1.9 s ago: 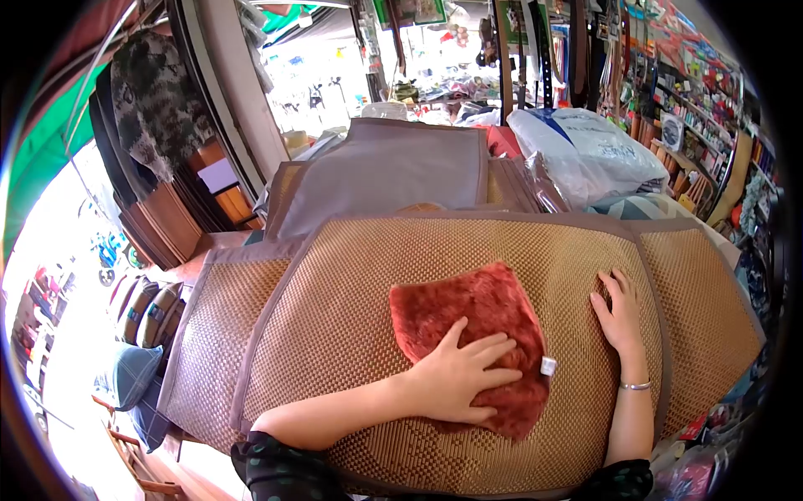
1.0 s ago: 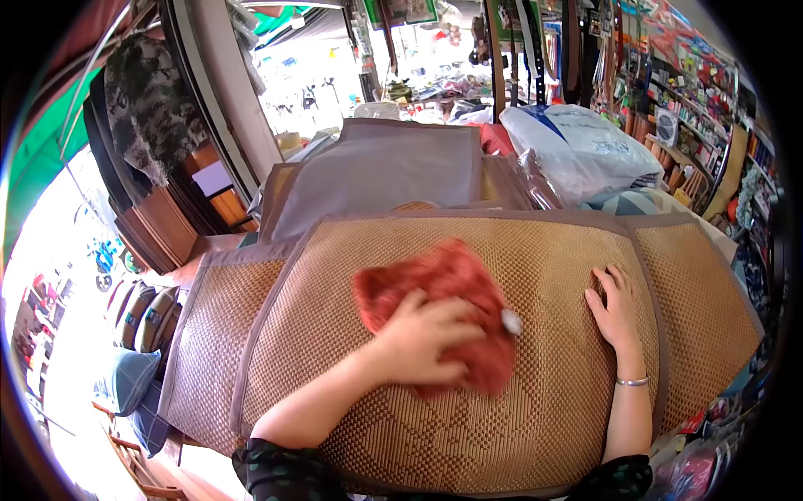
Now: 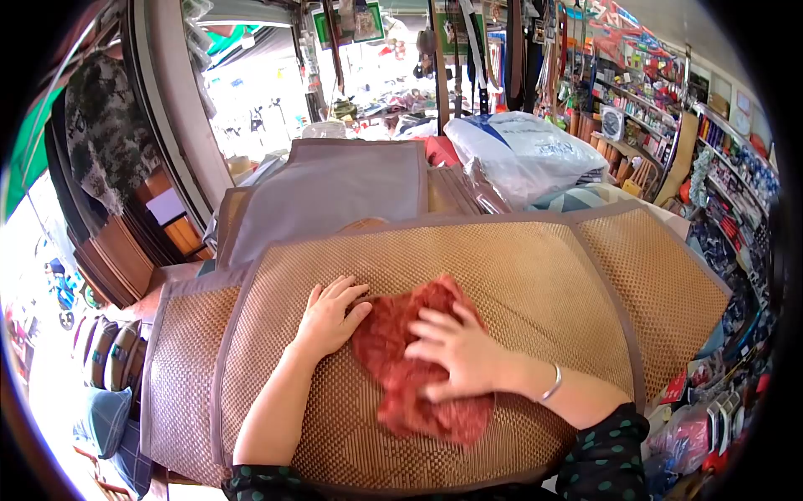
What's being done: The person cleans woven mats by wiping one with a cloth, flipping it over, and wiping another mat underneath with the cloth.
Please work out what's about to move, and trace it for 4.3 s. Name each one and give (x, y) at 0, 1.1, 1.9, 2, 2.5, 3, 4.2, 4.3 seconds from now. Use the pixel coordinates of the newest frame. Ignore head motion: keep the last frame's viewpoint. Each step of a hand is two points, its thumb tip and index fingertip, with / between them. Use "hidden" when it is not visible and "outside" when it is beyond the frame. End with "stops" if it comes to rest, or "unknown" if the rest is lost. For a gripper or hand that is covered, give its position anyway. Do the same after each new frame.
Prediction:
red plush cleaning cloth: (422, 361) (487, 331) (466, 378) (427, 395) (500, 336) (454, 303) (418, 386) (404, 348)
right hand: (428, 389)/(410, 342) (484, 362)/(481, 330) (470, 419)/(460, 380) (437, 438)/(418, 401) (487, 379)/(491, 336) (450, 334)/(453, 297) (428, 425)/(411, 383) (413, 381)/(405, 338)

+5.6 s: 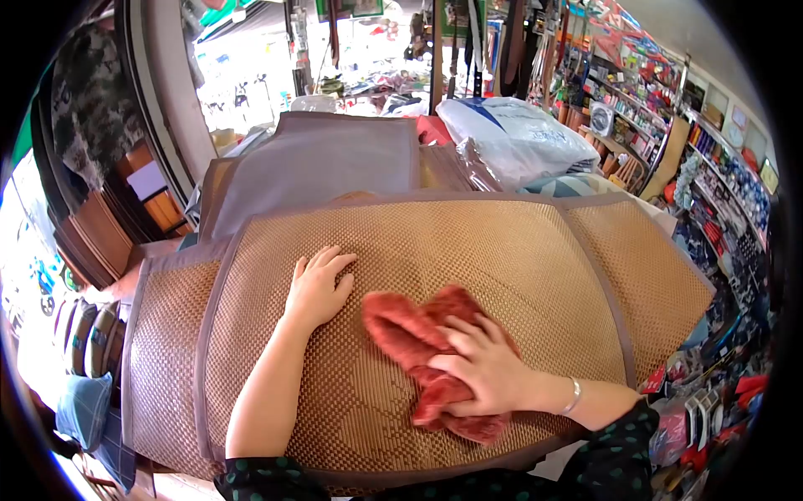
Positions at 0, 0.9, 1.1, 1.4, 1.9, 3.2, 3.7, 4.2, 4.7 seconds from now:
red plush cleaning cloth: (444, 361) (407, 314) (474, 268) (448, 354) (495, 286) (482, 256) (446, 294) (432, 360) (505, 278)
right hand: (445, 406)/(435, 357) (411, 349)/(405, 303) (465, 301)/(469, 261) (454, 399)/(446, 350) (490, 318)/(492, 280) (477, 278)/(483, 249) (454, 324)/(456, 285) (443, 395)/(429, 353) (492, 302)/(504, 273)

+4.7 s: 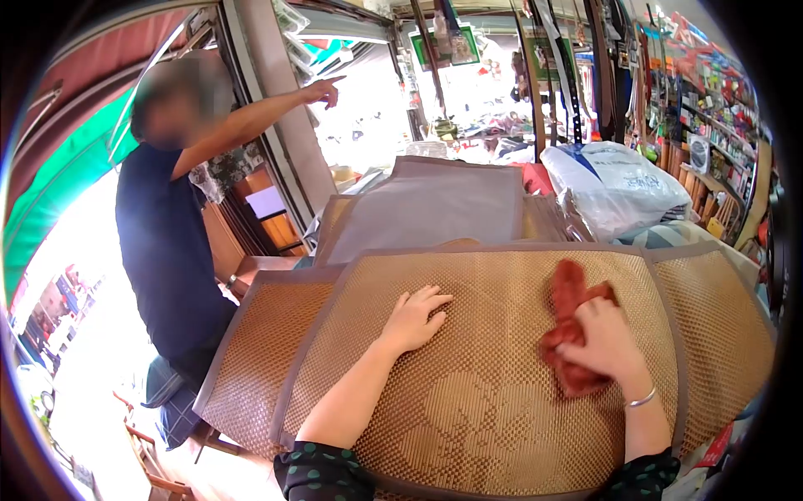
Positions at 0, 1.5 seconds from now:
red plush cleaning cloth: (578, 329) (538, 356)
right hand: (564, 351)/(579, 325) (531, 389)/(538, 352)

